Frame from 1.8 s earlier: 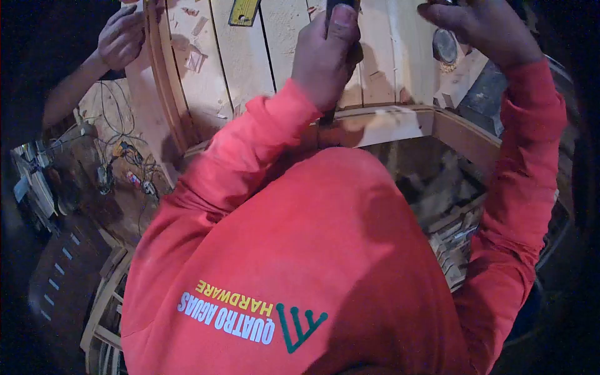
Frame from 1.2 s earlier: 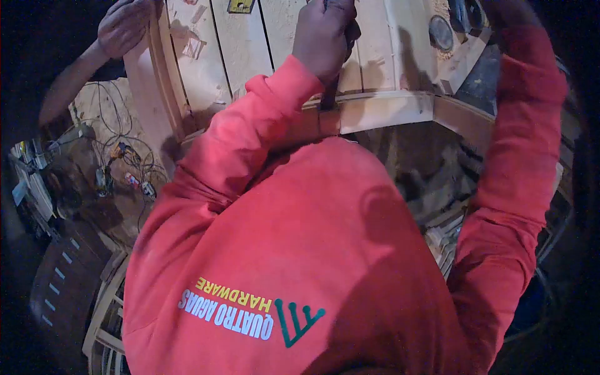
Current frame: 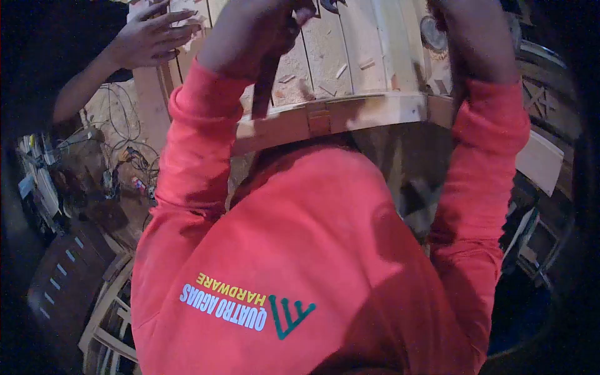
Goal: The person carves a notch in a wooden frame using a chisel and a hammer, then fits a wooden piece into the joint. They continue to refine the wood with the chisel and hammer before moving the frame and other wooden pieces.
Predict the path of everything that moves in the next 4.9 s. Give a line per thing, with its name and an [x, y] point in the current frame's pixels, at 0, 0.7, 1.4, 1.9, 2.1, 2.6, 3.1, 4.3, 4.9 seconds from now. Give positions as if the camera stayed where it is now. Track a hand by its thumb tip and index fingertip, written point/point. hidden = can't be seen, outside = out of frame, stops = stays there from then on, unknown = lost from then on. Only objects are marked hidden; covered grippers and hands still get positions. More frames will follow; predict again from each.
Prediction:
chisel with yellow and black handle: [268, 66] [331, 173] [313, 72] [316, 82] [319, 82] [319, 92] [319, 54] [324, 78] [311, 76]
claw hammer with wooden handle: [459, 61] [434, 166] [425, 135] [447, 68] [446, 51] hidden hidden hidden hidden
left hand: outside [341, 181]/[331, 167] outside/[310, 5] [323, 0]/[323, 13] outside/[318, 12] [332, 0]/[330, 18] [334, 3]/[331, 16] [337, 4]/[342, 24] outside/[319, 7]
right hand: outside [423, 182]/[427, 160] [402, 152]/[408, 129] [415, 23]/outside outside outside outside outside [428, 5]/outside

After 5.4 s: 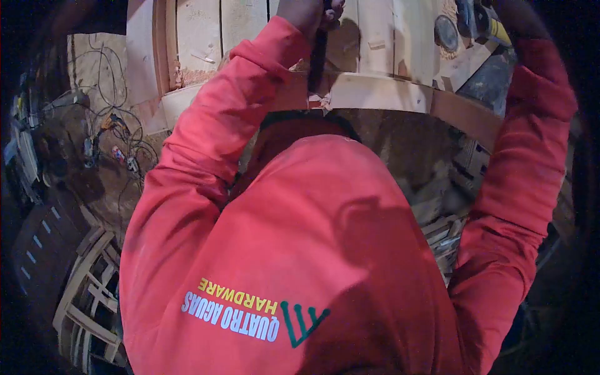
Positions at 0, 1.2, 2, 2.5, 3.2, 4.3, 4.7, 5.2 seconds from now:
chisel with yellow and black handle: [320, 42] [318, 33] [340, 65] [300, 94] [321, 40] [319, 42] [320, 44] [323, 49]
claw hammer with wooden handle: hidden hidden hidden [433, 40] [462, 50] [486, 15] [463, 11] [436, 10]
left hand: outside outside [344, 89]/[345, 60] [338, 109]/[317, 85] outside outside outside outside

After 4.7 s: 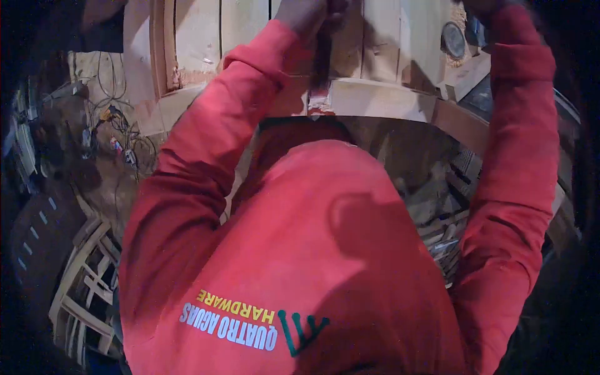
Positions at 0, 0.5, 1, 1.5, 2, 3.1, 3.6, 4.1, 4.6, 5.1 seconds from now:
chisel with yellow and black handle: [322, 49] [325, 55] [294, 10] [317, 4] [320, 3] [357, 198] [292, 250] [318, 195] [323, 194] [323, 194]
claw hammer with wooden handle: [476, 25] [446, 21] [420, 19] [412, 24] [412, 24] [406, 58] [389, 212] [289, 254] [289, 284] [292, 289]
left hand: outside outside outside outside outside [368, 223]/[392, 180] [284, 255]/[312, 252] [307, 240]/[332, 244] [309, 239]/[337, 247] [309, 246]/[339, 246]
right hand: outside outside [405, 31]/[415, 10] [386, 62]/[379, 64] [389, 83]/[374, 78] [391, 88]/[419, 69] [371, 210]/[392, 198] [282, 242]/[278, 241] [313, 288]/[308, 282] [317, 295]/[308, 294]

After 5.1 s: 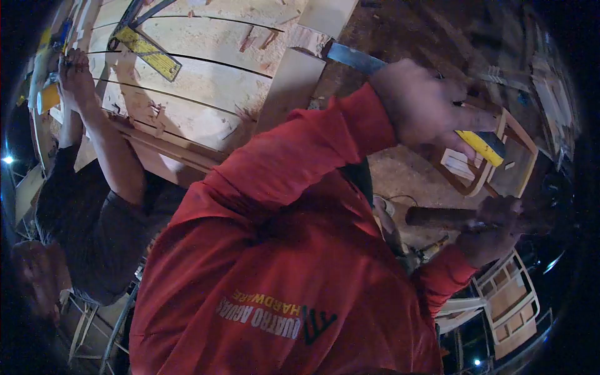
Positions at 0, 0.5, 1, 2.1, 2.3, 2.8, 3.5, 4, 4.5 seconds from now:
chisel with yellow and black handle: [420, 97] [421, 96] [422, 92] [422, 65] [422, 64] [292, 76] [423, 69] [249, 20] [258, 26]
claw hammer with wooden handle: [483, 220] [460, 195] [455, 196] [482, 162] [486, 151] [495, 158] [507, 152] [510, 52] hidden
left hand: [462, 157]/[486, 127] [462, 155]/[477, 116] [453, 134]/[444, 102] [448, 88]/[438, 71] [446, 84]/[437, 73] [343, 53]/[320, 40] [457, 77]/[439, 64] [139, 3]/outside [160, 4]/outside
right hand: [514, 202]/[505, 209] [452, 185]/[461, 175] [440, 181]/[443, 179] [464, 149]/[469, 141] [468, 145]/[472, 139] [477, 150]/[482, 150] [489, 147]/[495, 146] [484, 47]/[481, 33] unknown

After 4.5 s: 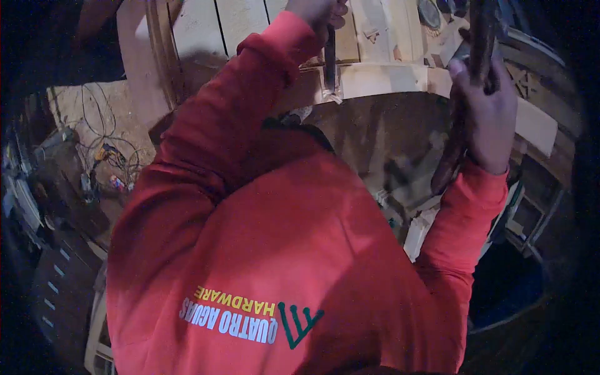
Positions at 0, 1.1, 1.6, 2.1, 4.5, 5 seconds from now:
chisel with yellow and black handle: [330, 42] [321, 51] [313, 54] [338, 184] hidden [185, 143]
claw hammer with wooden handle: [473, 80] hidden [487, 66] [481, 203] hidden [313, 169]
left hand: outside outside outside [362, 186]/[354, 167] unknown
right hand: [455, 66]/[460, 56] outside outside [491, 202]/[465, 183] unknown

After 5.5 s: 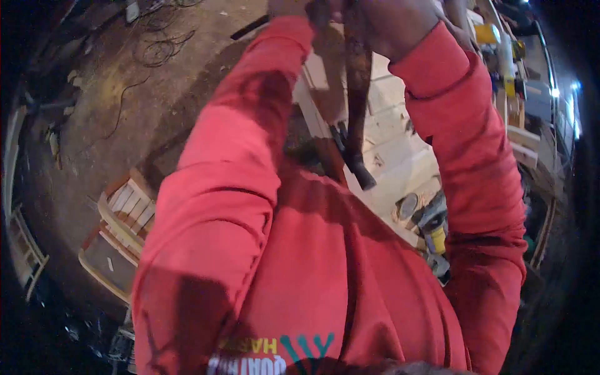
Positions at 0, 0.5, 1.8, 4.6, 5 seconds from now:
chisel with yellow and black handle: [255, 24] [255, 26] [385, 92] hidden hidden
claw hammer with wooden handle: [357, 89] [344, 90] [356, 186] [364, 192] [368, 199]
left hand: outside [315, 6]/[301, 4] [385, 112]/[396, 118] [333, 141]/[345, 153] [348, 156]/[343, 156]
right hand: outside outside [450, 247]/[443, 238] [392, 280]/[393, 266] [390, 262]/[382, 271]

